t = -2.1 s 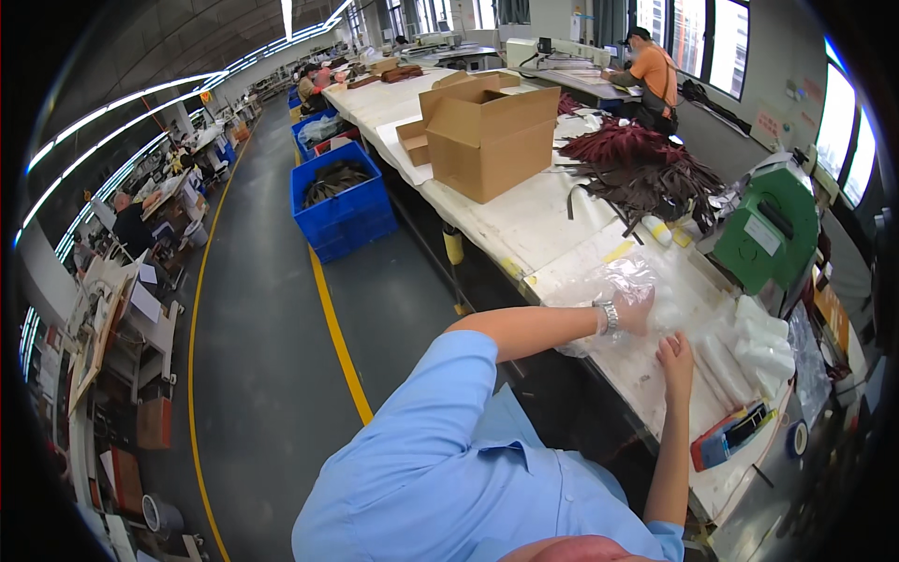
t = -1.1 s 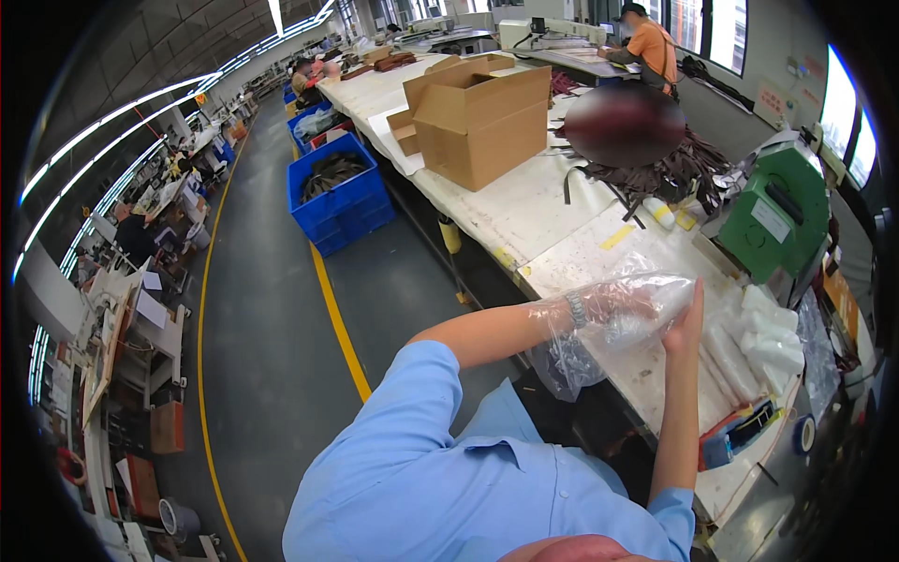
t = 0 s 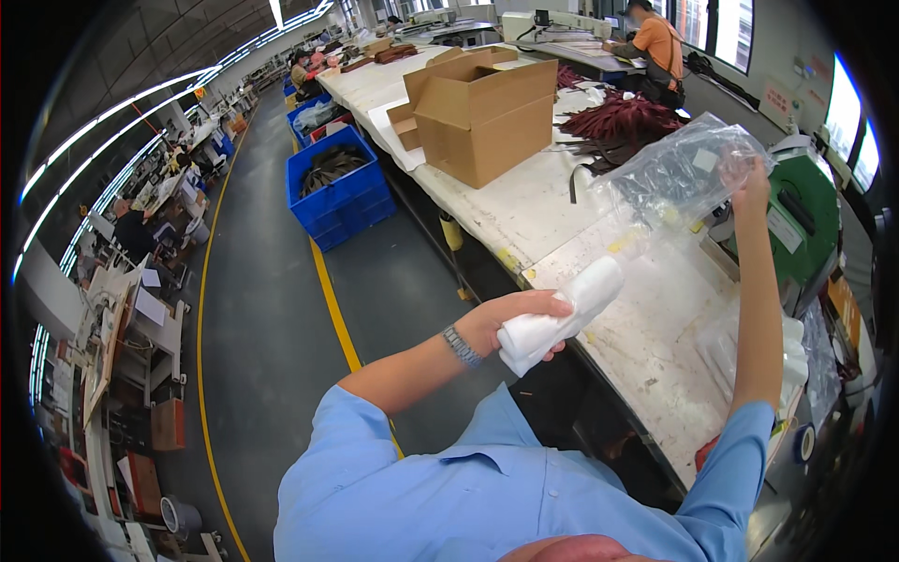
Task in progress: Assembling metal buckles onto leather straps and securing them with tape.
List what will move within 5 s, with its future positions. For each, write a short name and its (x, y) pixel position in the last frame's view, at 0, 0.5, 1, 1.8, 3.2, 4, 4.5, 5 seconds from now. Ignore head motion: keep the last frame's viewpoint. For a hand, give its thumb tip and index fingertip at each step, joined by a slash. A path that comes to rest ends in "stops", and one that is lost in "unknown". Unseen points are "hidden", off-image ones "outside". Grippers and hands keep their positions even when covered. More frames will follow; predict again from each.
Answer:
clear plastic bag: (677, 176) (669, 136) (639, 211) (612, 233) (590, 237) (572, 231) (540, 223) (533, 206)
white tissue packet of gold buckles: (565, 320) (688, 334) (667, 338) stops
white tissue-wrapped roll: (558, 303) (691, 314) (665, 314) stops
left hand: (569, 308)/(578, 311) (668, 336)/(692, 303) (579, 298)/(584, 300) (535, 291)/(573, 239) (576, 271)/(582, 241) (556, 238)/(551, 207) (530, 241)/(541, 210) (515, 216)/(515, 199)
right hand: (754, 155)/(744, 147) (760, 124)/(746, 109) (716, 178)/(697, 164) (689, 199)/(666, 190) (586, 296)/(596, 293) (551, 312)/(540, 298) (571, 220)/(586, 188) (566, 230)/(581, 209)

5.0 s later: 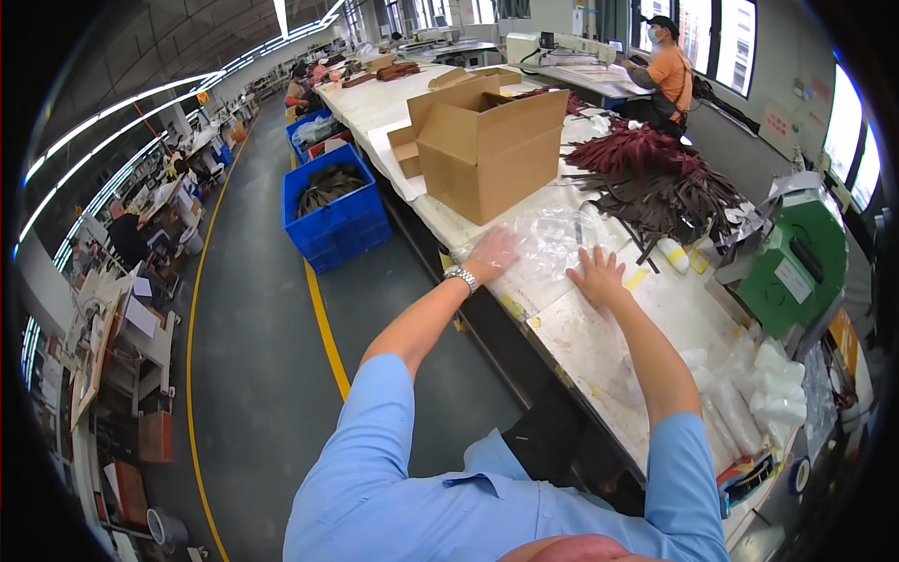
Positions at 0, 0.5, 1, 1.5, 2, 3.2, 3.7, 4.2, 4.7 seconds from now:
white tissue packet of gold buckles: (671, 397) (671, 397) (663, 395) (660, 389) (643, 399) (665, 413) (649, 402) (650, 403) (662, 407)
white tissue-wrapped roll: (671, 374) (671, 374) (673, 368) (660, 338) (658, 333) (788, 384) stops
left hand: (515, 256)/(516, 238) (503, 301)/(507, 299) (648, 361)/(656, 343) (630, 329)/(634, 314) (645, 338)/(646, 326) (757, 407)/(768, 395) (621, 372)/(636, 353) (626, 347)/(618, 353) (626, 368)/(629, 358)
right hand: (567, 272)/(583, 250) (595, 254)/(605, 241) (673, 409)/(680, 380) (668, 387)/(669, 360) (647, 406)/(644, 383) (655, 393)/(664, 372) (647, 388)/(653, 378) (648, 418)/(646, 382) (672, 403)/(657, 399)

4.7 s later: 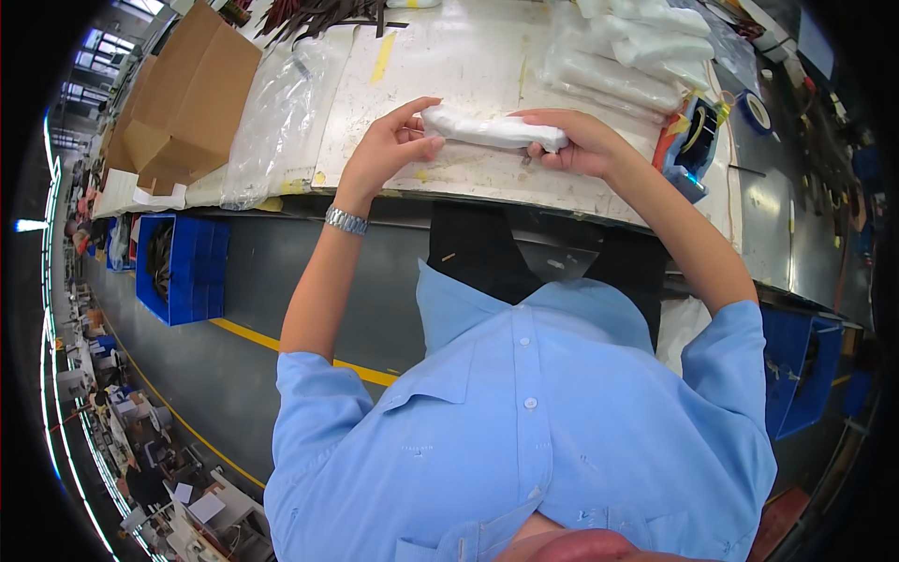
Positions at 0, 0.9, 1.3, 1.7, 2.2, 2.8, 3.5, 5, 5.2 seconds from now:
white tissue packet of gold buckles: (492, 131) (478, 145) (468, 153) (476, 151) (481, 147) (476, 150) (486, 150) (468, 143) (456, 138)
thin metal blade: hidden hidden (784, 185) (810, 188) (525, 115) (503, 138) (519, 162) (486, 141) (470, 133)
left hand: (436, 127)/(434, 115) (436, 144)/(441, 125) (423, 155)/(426, 135) (429, 157)/(429, 140) (436, 158)/(437, 126) (428, 160)/(425, 142) (440, 139)/(446, 130) (449, 152)/(452, 127) (438, 147)/(440, 123)
right hand: (524, 115)/(507, 123) (760, 167)/(746, 174) (775, 176)/(783, 188) (809, 198)/(807, 194) (527, 147)/(546, 117) (518, 167)/(524, 139) (533, 176)/(538, 170) (501, 147)/(511, 148) (484, 140)/(496, 142)

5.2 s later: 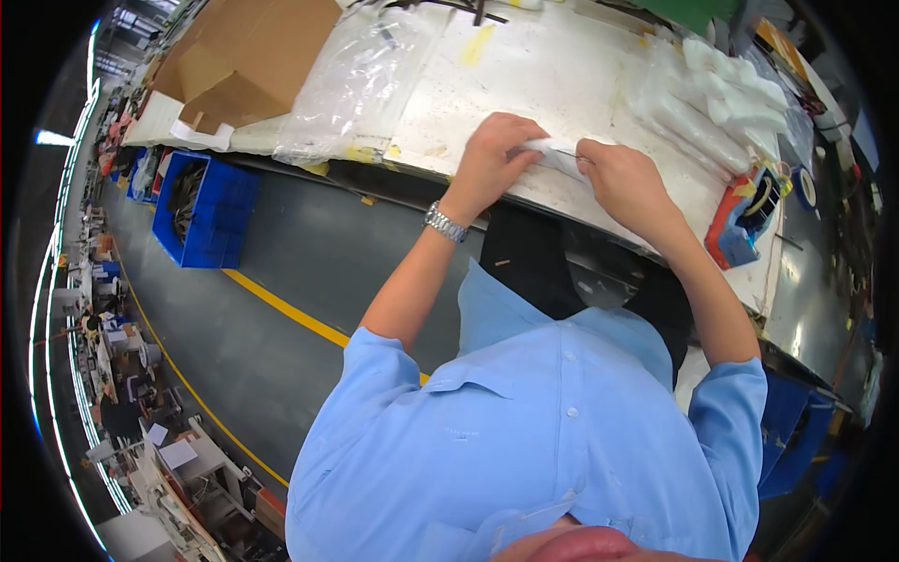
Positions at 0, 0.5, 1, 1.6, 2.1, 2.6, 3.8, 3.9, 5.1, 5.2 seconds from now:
white tissue packet of gold buckles: (556, 155) (563, 160) (562, 156) (576, 168) (578, 164) (587, 159) (581, 153) (581, 152) (568, 158) (570, 154)
thin metal blade: (572, 155) (575, 156) (568, 148) (613, 133) (774, 341) hidden hidden hidden hidden hidden
left hand: (536, 158)/(546, 136) (553, 165)/(557, 145) (555, 162)/(559, 142) (562, 164)/(571, 136) (585, 178)/(600, 155) (594, 167)/(601, 143) (550, 158)/(559, 140) (549, 154)/(556, 136) (521, 142)/(538, 127) (524, 135)/(542, 121)
right hand: (584, 166)/(593, 171) (580, 158)/(597, 170) (570, 148)/(589, 162) (613, 142)/(611, 147) (780, 331)/(778, 324) (812, 303)/(818, 296) (606, 159)/(601, 128) (607, 157)/(602, 127) (606, 180)/(598, 142) (609, 177)/(596, 140)

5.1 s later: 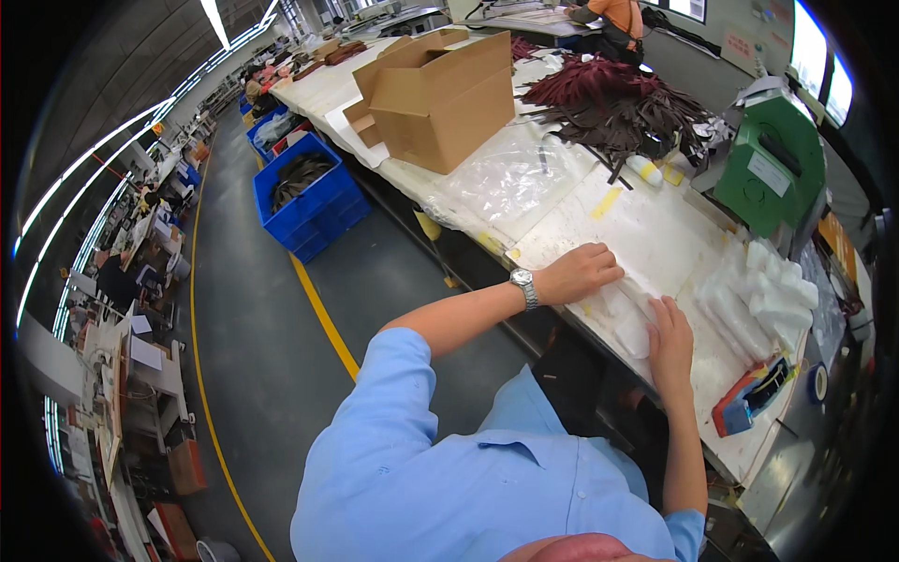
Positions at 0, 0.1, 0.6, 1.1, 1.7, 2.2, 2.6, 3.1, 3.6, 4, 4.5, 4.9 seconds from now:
white tissue packet of gold buckles: (629, 305) (632, 302) (627, 300) (630, 297) (619, 305) (618, 308) (628, 295) (624, 298) (621, 299) (613, 296) (615, 291) (613, 299)
left hand: (600, 280)/(617, 274) (604, 276)/(621, 269) (586, 270)/(610, 265) (588, 271)/(619, 268) (554, 291)/(575, 293) (597, 278)/(608, 261) (616, 269)/(619, 254) (620, 253)/(612, 237) (608, 271)/(620, 257) (598, 263)/(609, 251) (614, 241)/(613, 236) (612, 253)/(611, 248)
right hand: (651, 332)/(655, 299) (654, 330)/(655, 297) (662, 310)/(661, 294) (658, 309)/(657, 291) (652, 315)/(652, 298) (663, 312)/(657, 316) (675, 293)/(660, 316) (666, 311)/(663, 329) (656, 306)/(662, 283) (645, 302)/(648, 276) (666, 273)/(672, 265) (647, 288)/(649, 269)

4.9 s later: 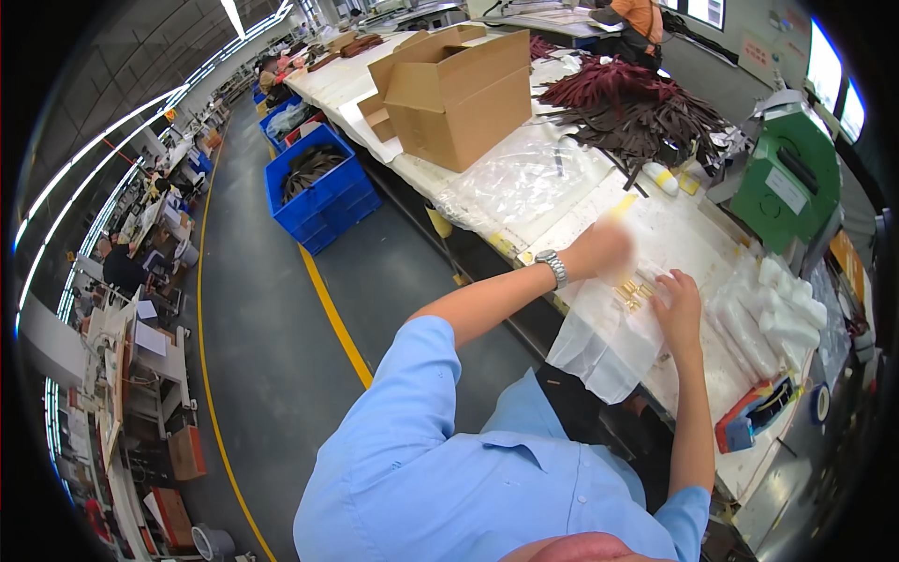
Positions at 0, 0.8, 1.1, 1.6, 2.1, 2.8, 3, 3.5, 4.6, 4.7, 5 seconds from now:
white tissue packet of gold buckles: (622, 309) (637, 309) (626, 303) (633, 296) (624, 287) (632, 285) (636, 286) (634, 289) stops
left hand: (625, 262)/(624, 257) (632, 261)/(634, 260) (628, 265)/(629, 263) (623, 250)/(626, 249) (626, 228)/(631, 227) (622, 225)/(623, 226) (627, 222)/(628, 223) (634, 234)/(643, 228) (581, 276)/(583, 259) (581, 278)/(583, 260) (584, 278)/(576, 247)
right hand: (657, 299)/(661, 280) (693, 318)/(696, 296) (656, 288)/(656, 271) (670, 289)/(671, 278) (677, 267)/(678, 252) (686, 271)/(683, 264) (692, 271)/(688, 261) (682, 273)/(685, 255) (650, 387)/(666, 348) (647, 392)/(663, 350) (638, 387)/(659, 345)

